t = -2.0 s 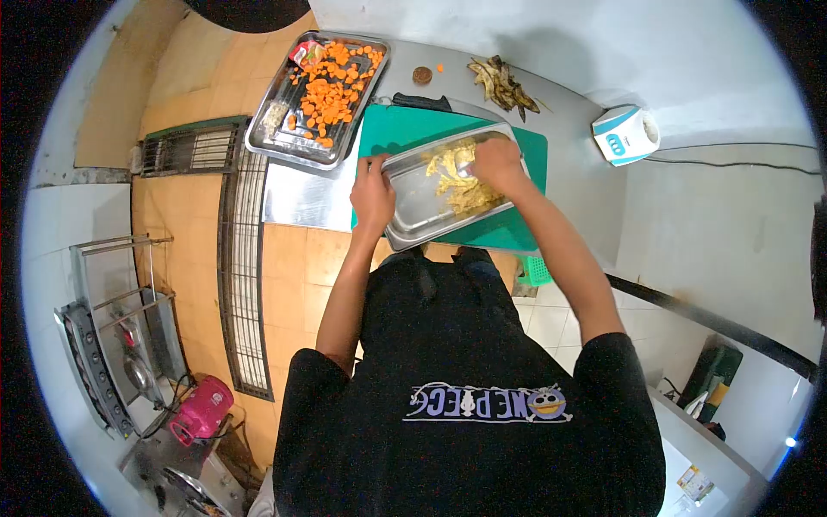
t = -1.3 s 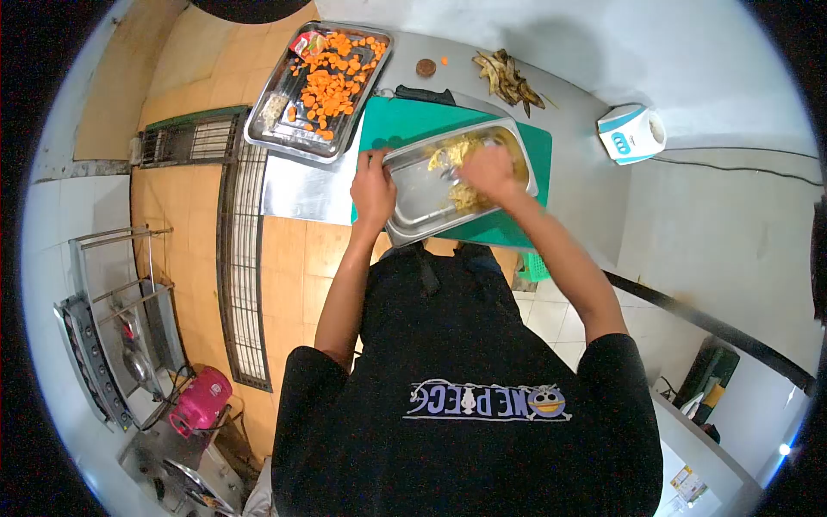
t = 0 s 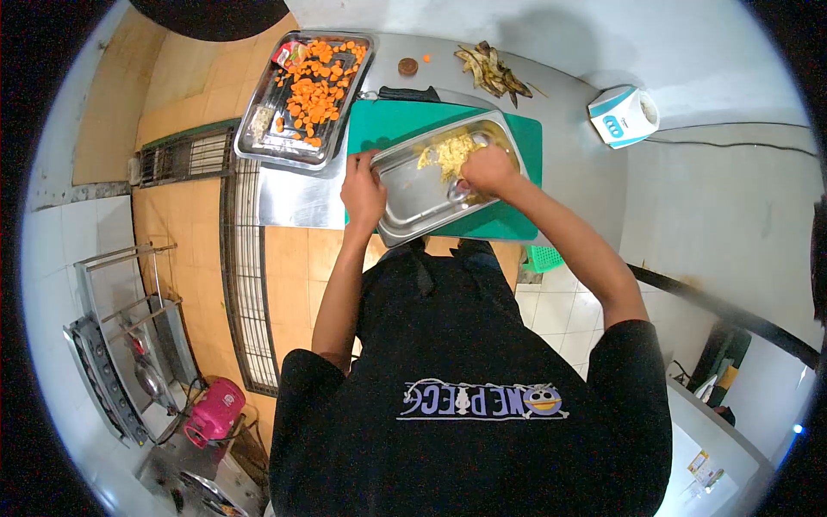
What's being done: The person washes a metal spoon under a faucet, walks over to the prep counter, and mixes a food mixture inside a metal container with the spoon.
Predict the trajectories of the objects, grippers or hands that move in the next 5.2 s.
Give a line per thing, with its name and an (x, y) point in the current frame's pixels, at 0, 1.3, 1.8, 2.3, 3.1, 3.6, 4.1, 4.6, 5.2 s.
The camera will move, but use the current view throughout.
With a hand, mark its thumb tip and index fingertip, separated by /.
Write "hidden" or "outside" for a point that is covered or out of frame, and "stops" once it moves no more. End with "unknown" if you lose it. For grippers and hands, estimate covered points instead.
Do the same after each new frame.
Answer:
metal spoon: (461, 189) (462, 206) (451, 174) (447, 184) (452, 222) (453, 183) (444, 186) (454, 176) (447, 198)
left hand: (374, 171)/(376, 153) (373, 155)/(358, 128) (395, 135)/(399, 104) (418, 123)/(439, 95) (427, 148)/(399, 122) (426, 142)/(415, 126) (419, 140)/(416, 130) (420, 140)/(416, 131) (426, 189)/(420, 181)
right hand: (468, 177)/(482, 170) (464, 202)/(484, 196) (459, 175)/(467, 172) (462, 179)/(469, 176) (460, 212)/(469, 206) (451, 188)/(470, 182) (453, 188)/(470, 178) (466, 174)/(470, 174) (456, 199)/(465, 192)

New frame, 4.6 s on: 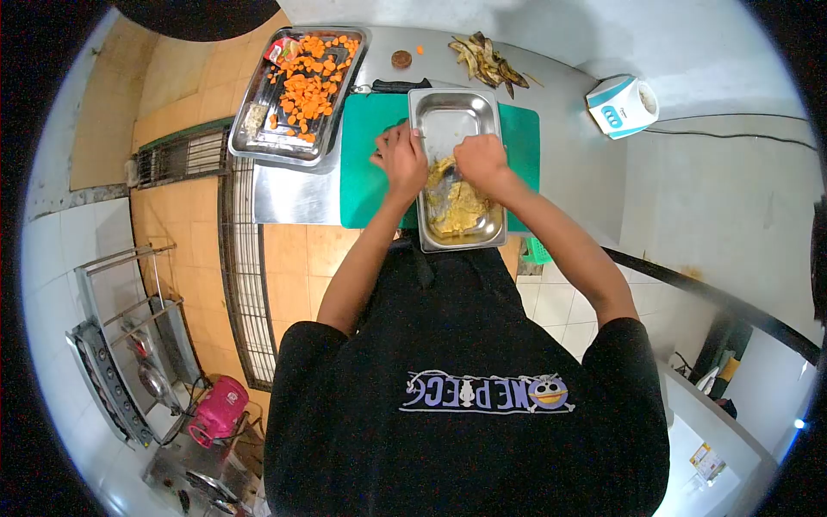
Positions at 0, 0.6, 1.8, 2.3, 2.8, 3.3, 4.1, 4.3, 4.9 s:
metal spoon: (450, 168) (443, 191) (452, 203) (454, 170) (436, 189) (456, 154) (445, 187) (457, 163) (469, 189)
left hand: (415, 132)/(410, 123) (421, 182)/(415, 174) (424, 171)/(416, 164) (422, 171)/(415, 163) (421, 171)/(413, 165) (417, 170)/(411, 163) (417, 154)/(417, 134) (422, 147)/(425, 128) (441, 141)/(445, 126)
right hand: (462, 166)/(466, 166) (453, 192)/(461, 184) (458, 205)/(476, 198) (456, 179)/(472, 176) (438, 188)/(463, 183) (457, 162)/(471, 158) (451, 182)/(464, 175) (466, 173)/(474, 163) (470, 191)/(482, 180)

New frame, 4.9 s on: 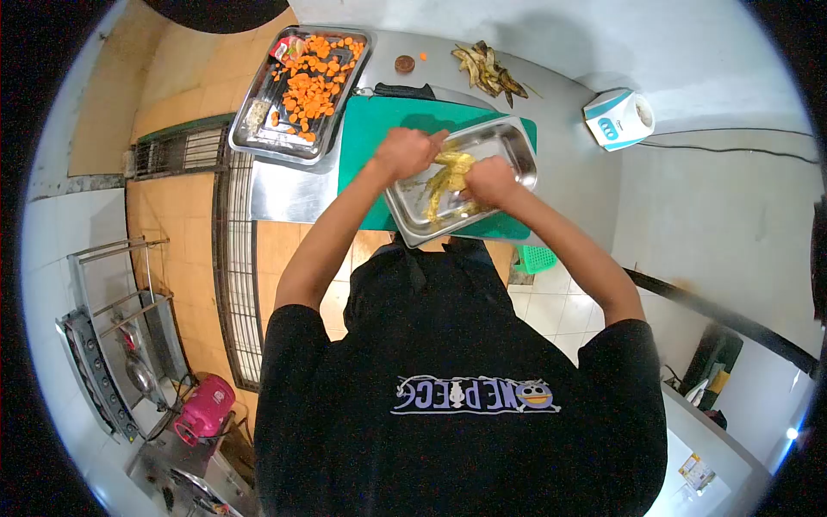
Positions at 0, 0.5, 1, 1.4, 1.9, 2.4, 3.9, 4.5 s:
metal spoon: (465, 195) (473, 197) (486, 190) (471, 195) (485, 191) (479, 166) (494, 160) (477, 173)
left hand: (440, 146)/(444, 132) (445, 152)/(447, 140) (445, 146)/(447, 138) (446, 146)/(447, 138) (445, 145)/(445, 137) (442, 143)/(443, 135) (438, 140)/(438, 135) (435, 140)/(427, 138)
right hand: (466, 197)/(478, 186) (472, 201)/(495, 193) (479, 199)/(502, 191) (473, 200)/(493, 192) (483, 195)/(503, 187) (481, 168)/(504, 164) (501, 166)/(503, 166) (493, 182)/(490, 175)

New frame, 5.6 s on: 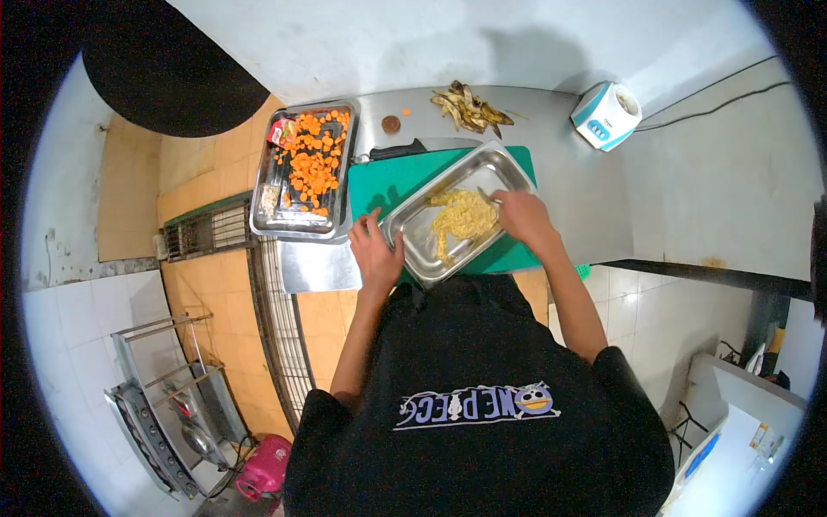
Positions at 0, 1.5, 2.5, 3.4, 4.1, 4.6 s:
metal spoon: (487, 198) hidden (444, 247) (448, 229) (450, 223) (446, 208)
left hand: (398, 233)/(377, 207) (394, 217)/(395, 204) (402, 219)/(402, 195) (405, 201)/(401, 193) stops
right hand: (503, 206)/(499, 204) (447, 223)/(450, 222) (454, 239)/(459, 237) (466, 226)/(471, 224) stops

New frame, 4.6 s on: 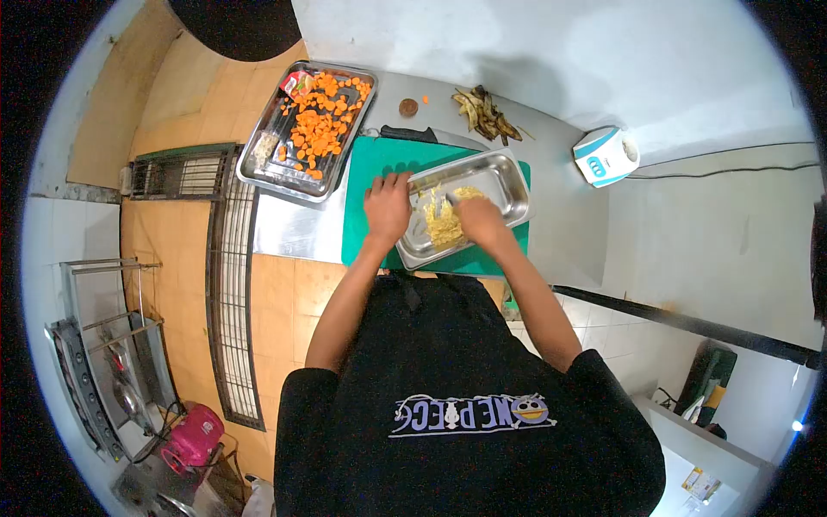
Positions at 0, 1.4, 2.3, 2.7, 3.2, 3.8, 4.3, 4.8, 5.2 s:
metal spoon: (446, 200) (449, 197) hidden hidden (443, 216) (437, 206) (444, 201) (433, 233) (449, 201)
left hand: (405, 187)/(407, 177) (407, 187)/(414, 173) (406, 216)/(407, 201) (407, 219)/(401, 210) (413, 212)/(403, 207) (415, 205)/(406, 204) (413, 194)/(407, 200) (414, 194)/(407, 199) (417, 189)/(409, 193)
right hand: (461, 219)/(463, 217) (470, 208)/(471, 207) (464, 238)/(463, 236) (462, 229)/(463, 227) (459, 228)/(461, 227) (452, 219)/(452, 219) (461, 220)/(455, 219) (453, 238)/(445, 231) (463, 218)/(452, 212)

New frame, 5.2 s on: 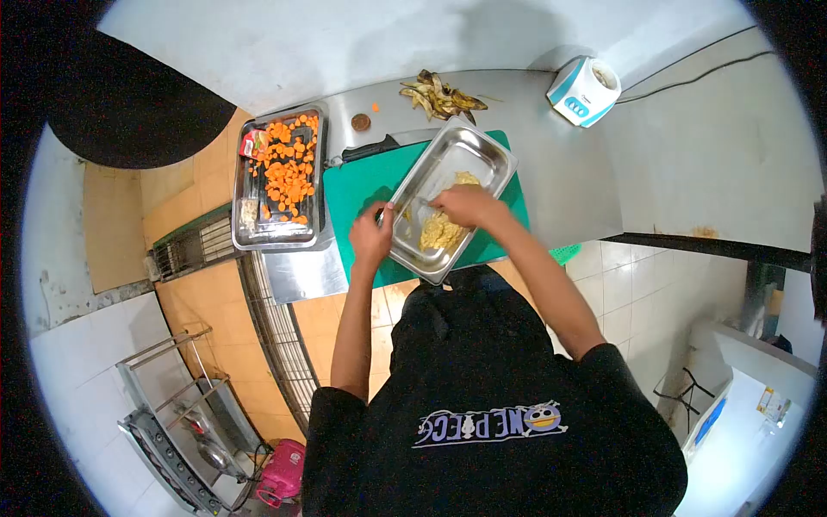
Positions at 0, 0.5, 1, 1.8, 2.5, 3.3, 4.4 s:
rectangular stainless steel pan: (447, 202) (453, 197) (459, 199) (452, 194) (455, 209) (460, 218) (461, 222)
metal spoon: (426, 203) (423, 216) (434, 216) (451, 217) (425, 240) (414, 216) hidden
left hand: (389, 204)/(386, 209) (390, 201)/(383, 215) (404, 205)/(397, 208) (400, 206)/(394, 207) (412, 189)/(412, 188) (413, 180)/(410, 187) (412, 179)/(412, 186)
right hand: (445, 216)/(434, 212) (444, 212)/(442, 213) (462, 227)/(465, 228) (469, 227)/(469, 224) (453, 239)/(445, 239) (443, 223)/(436, 223) (430, 254)/(429, 252)

